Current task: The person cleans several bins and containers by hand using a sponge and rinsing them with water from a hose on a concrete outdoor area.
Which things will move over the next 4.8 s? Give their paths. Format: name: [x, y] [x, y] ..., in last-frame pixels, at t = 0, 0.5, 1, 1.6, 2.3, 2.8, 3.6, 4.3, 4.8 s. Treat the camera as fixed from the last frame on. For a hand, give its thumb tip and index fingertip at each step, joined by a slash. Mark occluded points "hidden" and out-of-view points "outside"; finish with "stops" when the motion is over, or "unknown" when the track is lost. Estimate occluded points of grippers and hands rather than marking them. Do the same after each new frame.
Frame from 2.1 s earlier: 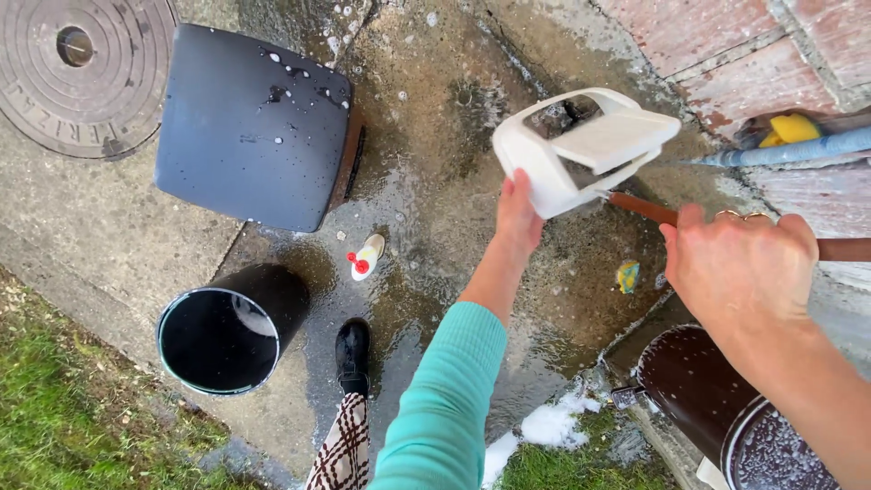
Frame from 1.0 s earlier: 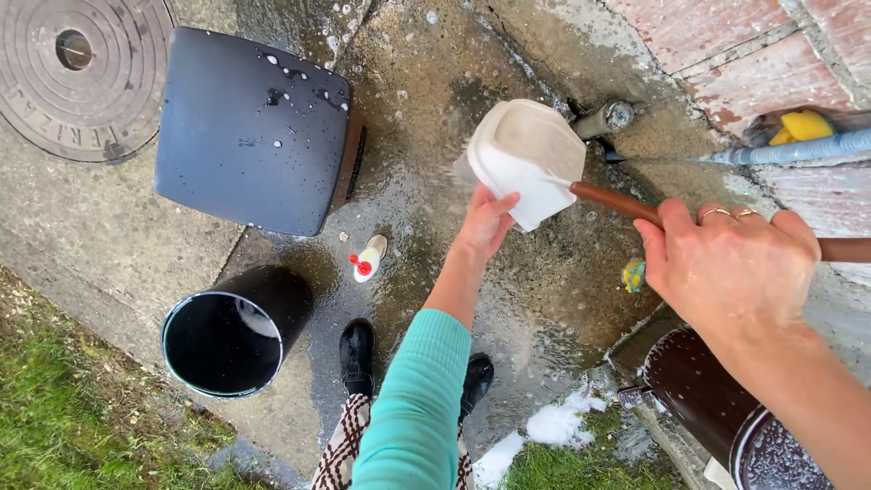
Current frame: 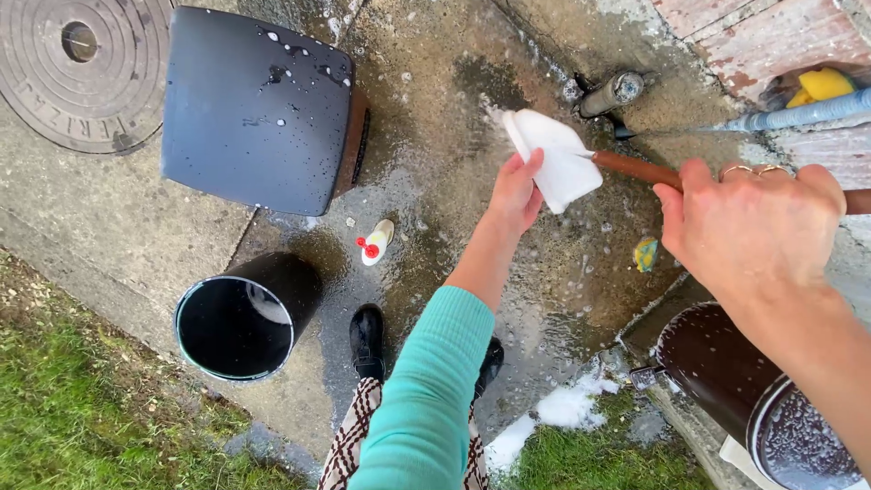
white plastic swing-top bin lid: [554, 158] [532, 145] [502, 176] [530, 147] [532, 199] [548, 244] [636, 483] outside outside
reddish-brown water hose: [694, 184] [710, 179] [685, 170] [692, 157] [725, 140] [783, 134] [719, 87] stops
left hand: [540, 151]/[544, 149] [465, 149]/[485, 146] [496, 174]/[496, 164] [522, 217]/[542, 203] [530, 281]/[536, 263] [515, 303]/[548, 287] [559, 485]/[573, 449] [534, 481]/[529, 465] outside
right hand: [670, 186]/[707, 198] [683, 181]/[727, 203] [654, 180]/[702, 187] [666, 168]/[715, 181] [657, 170]/[699, 205] [745, 222]/[724, 202] outside outside outside

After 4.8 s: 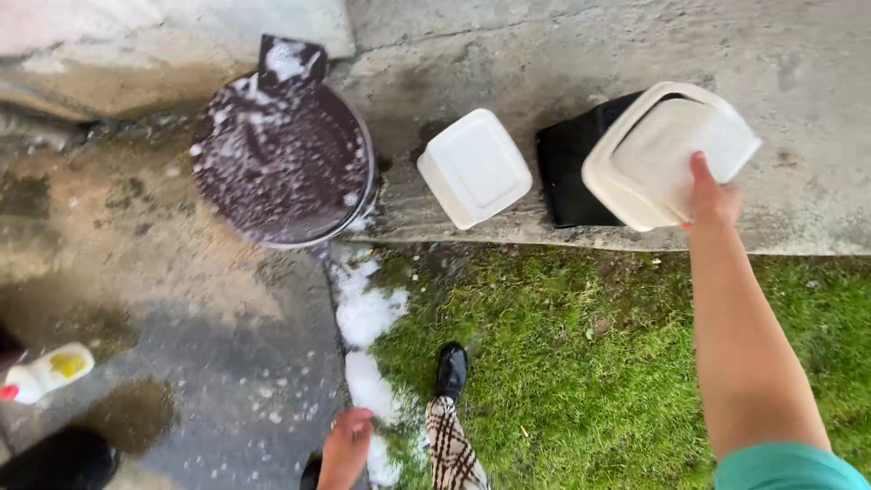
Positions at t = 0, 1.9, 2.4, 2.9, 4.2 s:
brown round pedal bin with hinged lid: [284, 158] outside outside outside outside
left hand: [365, 426]/[371, 417] [18, 311]/[20, 321] [8, 294]/[9, 307] outside/[15, 313] outside

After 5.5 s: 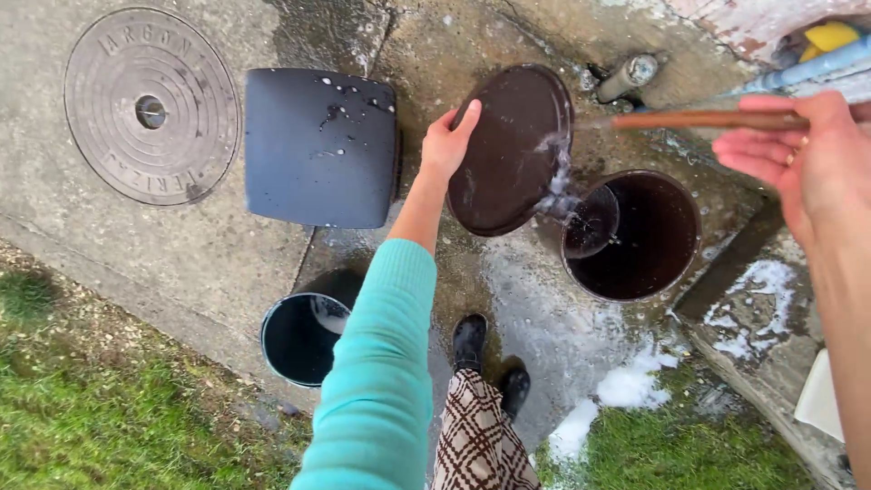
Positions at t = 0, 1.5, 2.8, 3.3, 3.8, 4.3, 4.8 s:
brown round pedal bin with hinged lid: [606, 225] [612, 231] [615, 227] [615, 227] [615, 227] [621, 230] [579, 175]
reddish-brown water hose: [742, 120] [708, 146] hidden [795, 140] [755, 131] [836, 172] [800, 137]
left hand: [474, 107]/[474, 122] [413, 218]/[429, 205] [424, 310]/[440, 309] [477, 327]/[490, 328] [417, 171]/[412, 163] [517, 199]/[510, 194] [426, 127]/[433, 127]
right hand: [795, 105]/[741, 102] [792, 103]/[713, 128] unknown

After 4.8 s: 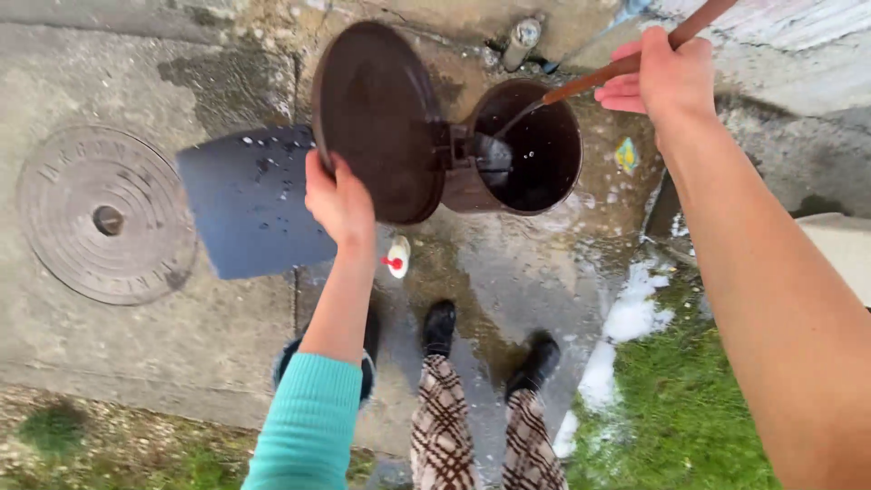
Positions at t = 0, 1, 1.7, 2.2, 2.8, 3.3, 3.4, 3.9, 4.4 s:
brown round pedal bin with hinged lid: [497, 150] [457, 110] [461, 156] [449, 168] [468, 150] [480, 145] [483, 145] [485, 144] [447, 167]
reddish-brown water hose: [633, 63] [638, 20] [653, 54] [639, 88] [660, 81] [643, 89] [652, 83] [675, 38] [628, 13]
left hand: [330, 159]/[338, 156] [302, 190]/[312, 191] [353, 283]/[349, 281] [343, 291]/[334, 289] [360, 280]/[349, 274] [381, 280]/[365, 273] [385, 282]/[368, 273] [389, 279]/[368, 274] [370, 256]/[352, 259]
right hand: [653, 38]/[613, 60] [646, 5]/[616, 15] [658, 43]/[628, 56] [652, 65]/[621, 88] [673, 59]/[642, 81] [648, 68]/[620, 95] [658, 64]/[630, 89] [667, 32]/[640, 52] [590, 18]/[558, 41]

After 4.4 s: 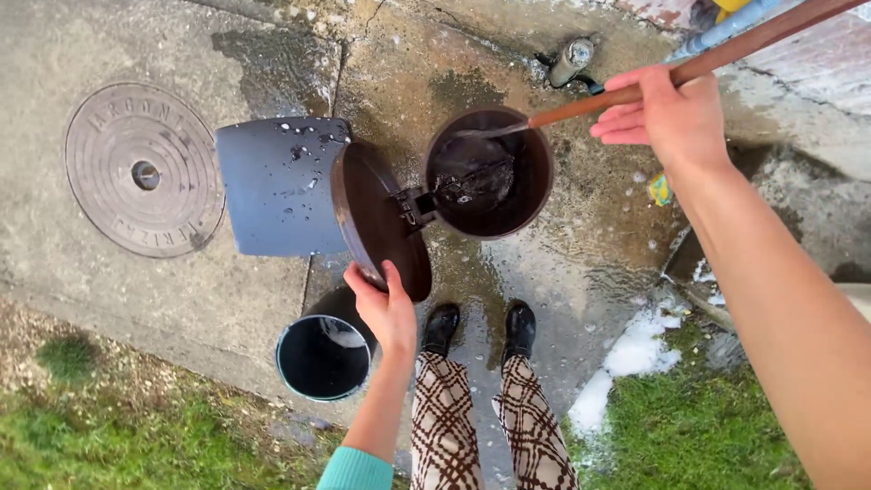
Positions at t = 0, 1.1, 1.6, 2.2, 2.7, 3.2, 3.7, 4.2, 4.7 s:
brown round pedal bin with hinged lid: [474, 180] [480, 173] [507, 158] [529, 149] [552, 140] [554, 149] [525, 160] [518, 139] [460, 113]
reddish-brown water hose: [680, 72] [629, 121] [619, 127] [603, 109] [632, 79] [659, 105] [689, 78] [643, 78] [629, 91]
left hand: [384, 264]/[366, 262] [552, 198]/[524, 161] [453, 184]/[438, 187] [588, 154]/[547, 124] [605, 170]/[599, 139] [608, 206]/[613, 168] [535, 222]/[508, 186] [468, 155]/[456, 144] [394, 167]/[408, 165]
right hand: [641, 70]/[604, 87] [653, 97]/[613, 114] [651, 89]/[612, 117] [655, 64]/[628, 87] [676, 48]/[643, 62] [684, 73]/[654, 100] [690, 53]/[658, 90] [669, 52]/[630, 71] [685, 61]/[653, 76]

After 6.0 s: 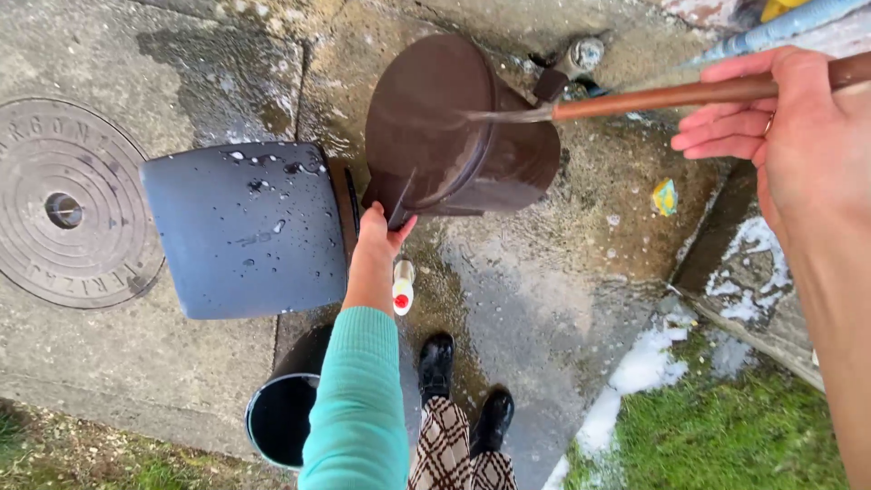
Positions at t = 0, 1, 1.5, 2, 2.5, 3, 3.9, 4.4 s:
brown round pedal bin with hinged lid: [463, 132] [467, 131] [497, 188] [491, 214] [465, 160] [453, 132] [445, 122] [433, 122]
reddish-brown water hose: [708, 91] [729, 82] [776, 100] [726, 119] [773, 130] [838, 82] [718, 96] [690, 102]
left hand: [378, 204]/[388, 202] [378, 188]/[386, 191] [404, 166]/[394, 159] [445, 253]/[450, 262] [436, 188]/[442, 207] [379, 124]/[409, 152] [395, 107]/[406, 130] [378, 114]/[392, 138]
right hand: [792, 64]/[709, 77] [817, 55]/[729, 67] [815, 78]/[737, 95] [799, 80]/[730, 108] [837, 79]/[771, 114] [829, 55]/[756, 89] [778, 67]/[712, 85] [783, 82]/[718, 86]

